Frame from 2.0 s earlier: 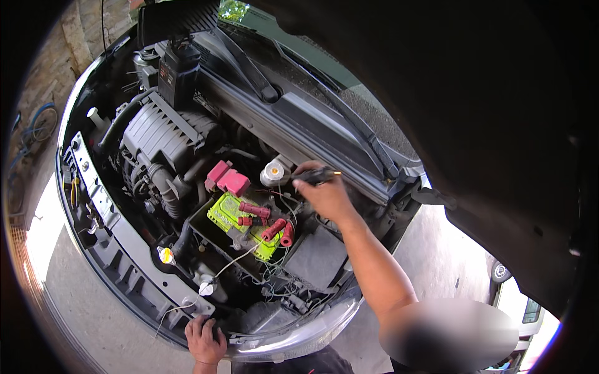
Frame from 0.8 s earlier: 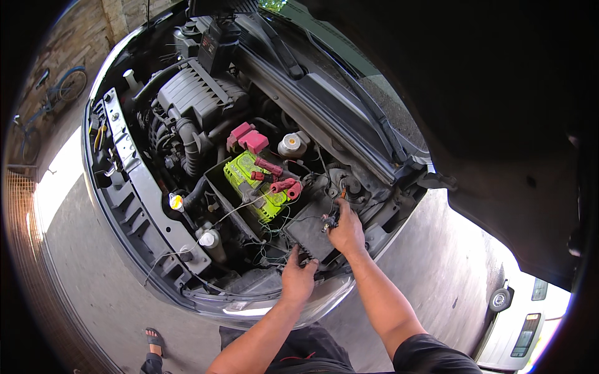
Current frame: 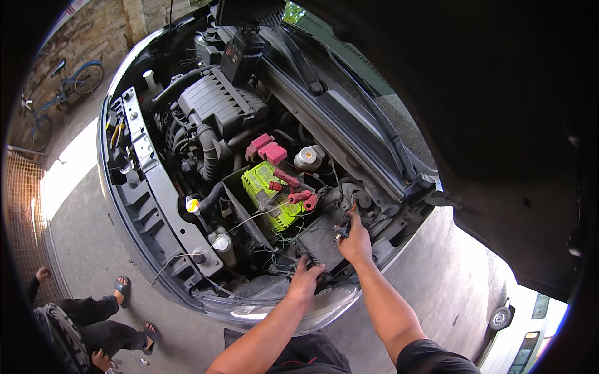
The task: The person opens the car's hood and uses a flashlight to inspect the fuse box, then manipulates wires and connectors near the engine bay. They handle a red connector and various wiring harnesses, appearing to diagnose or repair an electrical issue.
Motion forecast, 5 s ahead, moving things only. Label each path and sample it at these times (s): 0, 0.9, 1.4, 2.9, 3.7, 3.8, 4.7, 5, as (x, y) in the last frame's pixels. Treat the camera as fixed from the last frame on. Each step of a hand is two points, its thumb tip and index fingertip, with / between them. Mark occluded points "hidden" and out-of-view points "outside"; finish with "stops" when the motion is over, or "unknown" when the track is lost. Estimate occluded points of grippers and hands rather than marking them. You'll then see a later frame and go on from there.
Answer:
black circuit test light: (343, 228) (346, 218) (350, 215) (394, 257) (358, 285) (354, 280) (379, 261) (381, 251)
black fuse box cover: (324, 241) (323, 243) (331, 243) (308, 279) (284, 286) (295, 287) (290, 281) (293, 277)
left hand: (322, 266)/(307, 255) (334, 268)/(312, 254) (332, 258)/(311, 256) (305, 325)/(284, 279) (240, 300)/(272, 284) (245, 279)/(294, 289) (280, 308)/(272, 292) (277, 303)/(262, 281)
right hand: (338, 232)/(348, 214) (334, 221)/(351, 208) (340, 216)/(356, 206) (382, 249)/(393, 236) (334, 296)/(345, 257) (323, 279)/(339, 252) (358, 255)/(365, 241) (362, 247)/(362, 236)

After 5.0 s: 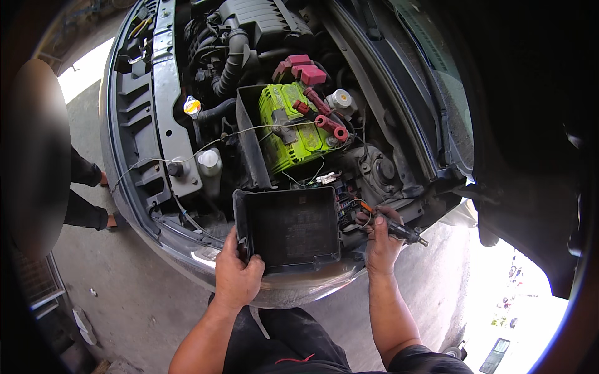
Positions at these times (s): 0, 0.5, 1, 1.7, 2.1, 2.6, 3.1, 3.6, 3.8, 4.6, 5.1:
black circuit test light: (399, 230) (402, 236) (405, 248) (387, 260) stops
right hand: (379, 218)/(381, 207) (376, 226)/(388, 221) (387, 232)/(396, 224) (370, 241)/(378, 230) (366, 242)/(374, 231) stops

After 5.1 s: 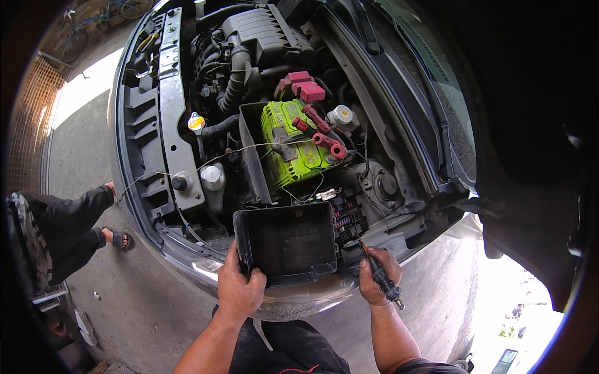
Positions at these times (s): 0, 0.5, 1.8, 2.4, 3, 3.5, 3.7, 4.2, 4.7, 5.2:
black circuit test light: (382, 277) (382, 277) (382, 278) (380, 268) (379, 272) (378, 273) (374, 269) (377, 241) (370, 233) (370, 236)
black fuse box cover: (285, 243) (285, 243) (285, 243) (269, 242) (278, 242) (276, 242) (275, 241) (269, 241) stops
left hand: (254, 271)/(244, 240) (254, 272)/(245, 240) (253, 272)/(244, 239) (243, 273)/(240, 245) (249, 273)/(239, 239) (248, 272)/(238, 240) (247, 273)/(239, 240) (242, 273)/(239, 245) stops
right hand: (363, 260)/(371, 250) (363, 260)/(370, 251) (362, 261)/(370, 252) (361, 255)/(367, 244) (360, 259)/(365, 249) (358, 260)/(363, 250) (356, 256)/(361, 246) (352, 231)/(356, 223) (348, 222)/(351, 216) (348, 226)/(352, 219)

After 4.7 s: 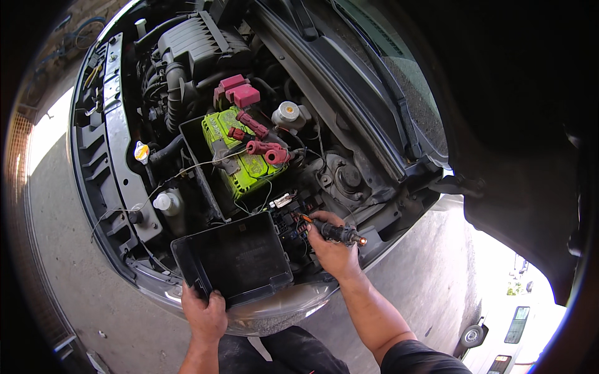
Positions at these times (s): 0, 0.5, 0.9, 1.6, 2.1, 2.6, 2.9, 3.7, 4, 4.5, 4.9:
black circuit test light: (336, 233) (336, 237) (332, 239) (336, 241) (339, 238) (335, 245) (331, 247) (340, 240) (339, 241) (340, 242) (343, 238)
right hand: (309, 226)/(312, 218) (311, 229)/(313, 221) (309, 231)/(312, 222) (314, 231)/(315, 223) (314, 230)/(316, 223) (311, 237)/(314, 228) (310, 241)/(310, 231) (315, 232)/(318, 226) (314, 234)/(316, 226) (316, 236)/(317, 224) (318, 231)/(319, 221)

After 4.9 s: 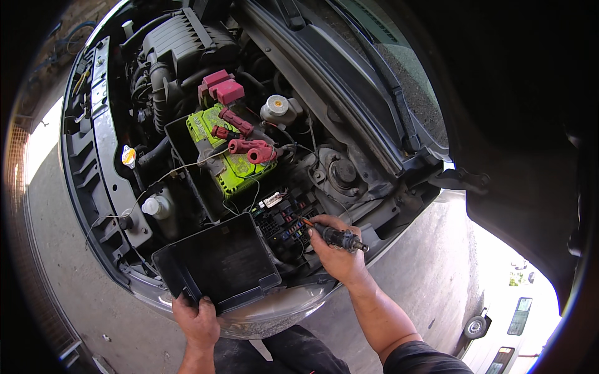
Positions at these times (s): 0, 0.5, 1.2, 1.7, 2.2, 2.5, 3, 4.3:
black circuit test light: (337, 237) (334, 238) (331, 238) (336, 239) (337, 239) (332, 238) (345, 220) (349, 223)
right hand: (310, 231)/(312, 221) (309, 233)/(310, 222) (310, 230)/(311, 221) (310, 230)/(312, 222) (311, 230)/(312, 222) (310, 231)/(311, 221) (320, 213)/(323, 206) (322, 217)/(324, 209)

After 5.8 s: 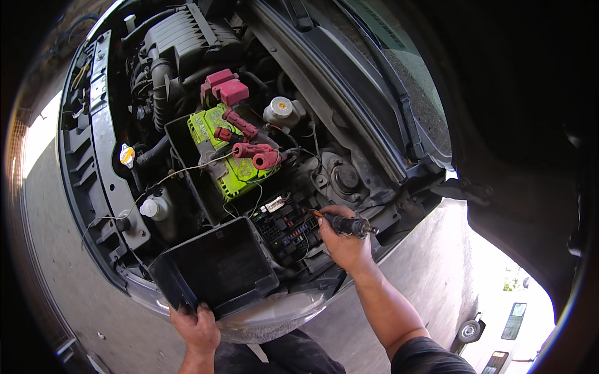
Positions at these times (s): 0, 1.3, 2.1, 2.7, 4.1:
left hand: (199, 305)/(186, 285) (199, 307)/(185, 285) (205, 307)/(193, 284) (205, 301)/(186, 271) (205, 303)/(185, 270)

